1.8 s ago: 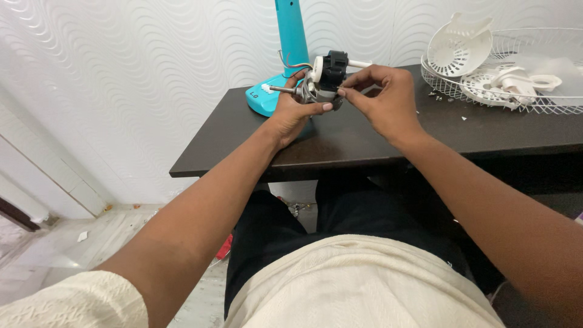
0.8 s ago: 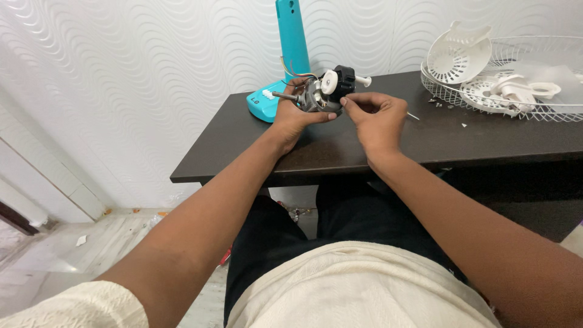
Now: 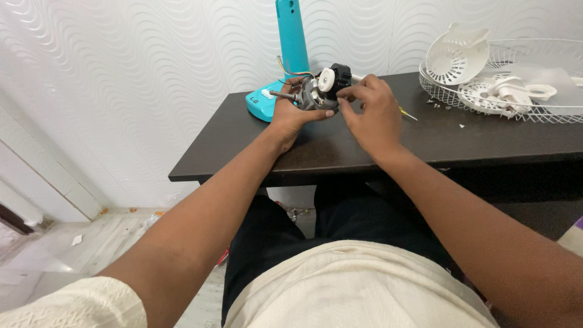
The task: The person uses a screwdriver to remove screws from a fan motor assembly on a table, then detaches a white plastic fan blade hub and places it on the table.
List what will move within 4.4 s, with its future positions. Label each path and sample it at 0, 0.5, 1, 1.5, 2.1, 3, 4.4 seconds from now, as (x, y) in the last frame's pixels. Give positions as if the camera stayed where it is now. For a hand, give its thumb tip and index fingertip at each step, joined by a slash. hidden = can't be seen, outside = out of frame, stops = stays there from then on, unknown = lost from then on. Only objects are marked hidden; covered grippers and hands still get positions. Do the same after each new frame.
yellow screwdriver: (401, 110) (393, 112) (388, 113) (383, 70) (369, 81) (370, 80) (377, 89)
right hand: (340, 101)/(340, 95) (369, 98)/(358, 85) (382, 112)/(384, 95) (405, 63)/(407, 60) (384, 73)/(389, 70) (382, 78)/(395, 71) (394, 77)/(403, 73)

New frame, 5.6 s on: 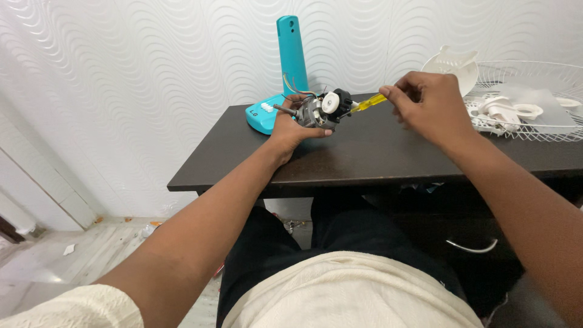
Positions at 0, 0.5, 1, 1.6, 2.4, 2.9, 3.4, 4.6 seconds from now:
right hand: (386, 91)/(394, 99) (382, 81)/(387, 75) (383, 79)/(394, 97) (379, 91)/(391, 100) (381, 90)/(391, 96) (388, 90)/(393, 86) (382, 89)/(400, 111) (382, 95)/(389, 93)

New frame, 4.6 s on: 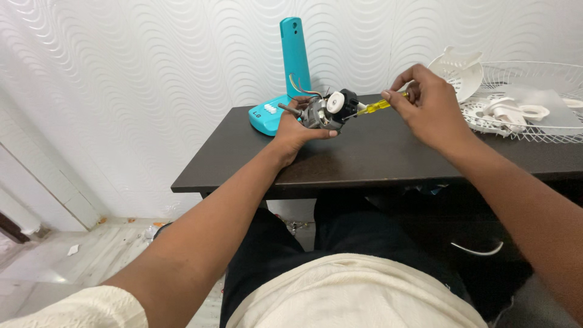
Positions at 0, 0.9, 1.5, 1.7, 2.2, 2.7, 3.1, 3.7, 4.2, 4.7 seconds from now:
fan motor assembly with black gearbox: (327, 110) (332, 120) (333, 121) (332, 121) (332, 121) (334, 121) (332, 120) (333, 120) (334, 121) (330, 116)
yellow screwdriver: (377, 106) (378, 120) (378, 131) (376, 126) (377, 125) (378, 133) (377, 128) (377, 128) (378, 133) (406, 139)
left hand: (332, 135)/(314, 99) (335, 145)/(322, 108) (336, 145)/(324, 107) (335, 146)/(323, 107) (336, 145)/(324, 106) (336, 145)/(323, 107) (336, 146)/(321, 107) (336, 146)/(325, 105) (336, 147)/(324, 107) (336, 139)/(312, 107)
right hand: (385, 96)/(391, 94) (380, 128)/(389, 113) (376, 136)/(385, 124) (374, 131)/(387, 125) (370, 134)/(380, 129) (374, 141)/(384, 127) (374, 133)/(383, 127) (370, 129)/(380, 128) (374, 127)/(381, 144) (407, 139)/(419, 138)

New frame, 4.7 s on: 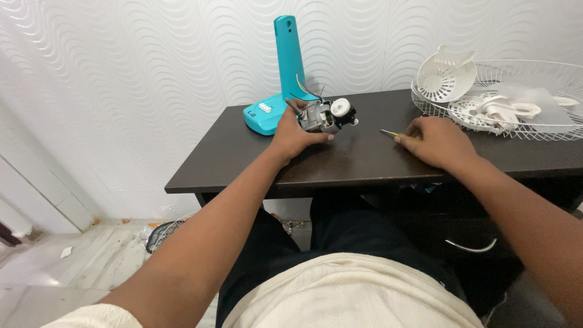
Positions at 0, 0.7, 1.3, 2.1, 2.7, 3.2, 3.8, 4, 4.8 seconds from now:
fan motor assembly with black gearbox: (324, 116) (326, 115) (328, 116) (325, 115) (324, 115) (323, 116) (312, 103) stops
small metal screw: hidden hidden hidden hidden hidden (421, 127) (369, 105) (339, 100) (322, 111)
left hand: (331, 139)/(306, 107) (331, 136)/(309, 106) (333, 136)/(311, 105) (330, 137)/(306, 105) (329, 137)/(306, 105) (333, 137)/(305, 109) (324, 124)/(298, 95) stops
right hand: (402, 138)/(413, 136) (432, 131)/(430, 124) (426, 133)/(434, 124) (430, 134)/(426, 130) (424, 136)/(422, 130) (425, 134)/(422, 123) (369, 111)/(370, 101) (342, 105)/(344, 95) (324, 110)/(324, 104)

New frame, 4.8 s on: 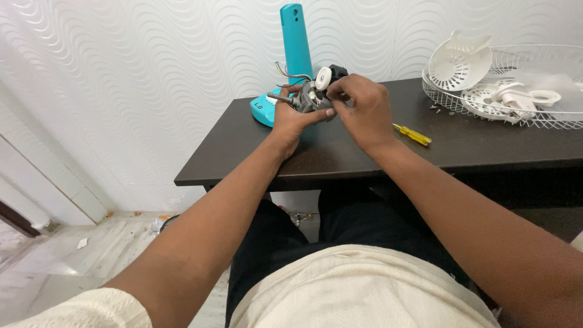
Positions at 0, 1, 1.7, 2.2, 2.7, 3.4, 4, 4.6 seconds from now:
yellow screwdriver: (409, 133) hidden (375, 92) (363, 83) (361, 86) stops
right hand: (332, 98)/(332, 92) (374, 101)/(371, 96) (373, 97)/(373, 87) (363, 86)/(360, 80) (360, 85)/(358, 81) (365, 89)/(378, 87) (367, 97)/(373, 79) (366, 95)/(374, 84)

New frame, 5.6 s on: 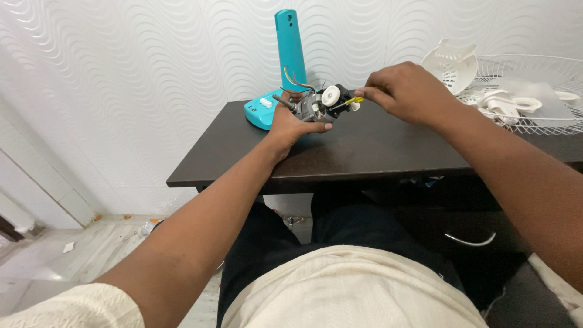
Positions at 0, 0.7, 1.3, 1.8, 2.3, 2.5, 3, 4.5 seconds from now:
fan motor assembly with black gearbox: (320, 105) (320, 106) (320, 106) (320, 106) (319, 108) (320, 108) (324, 112) (328, 115)
yellow screwdriver: (359, 98) (359, 98) (361, 98) (361, 100) (357, 102) (358, 105) (360, 100) (367, 111)
left hand: (328, 128)/(306, 94) (329, 129)/(307, 94) (329, 129)/(307, 93) (329, 128)/(306, 94) (328, 131)/(308, 95) (329, 131)/(307, 96) (330, 137)/(312, 98) (332, 139)/(321, 104)
right hand: (361, 99)/(371, 94) (361, 99)/(373, 93) (362, 106)/(369, 89) (360, 108)/(367, 92) (359, 107)/(370, 99) (358, 108)/(367, 99) (360, 106)/(365, 94) (364, 120)/(366, 109)

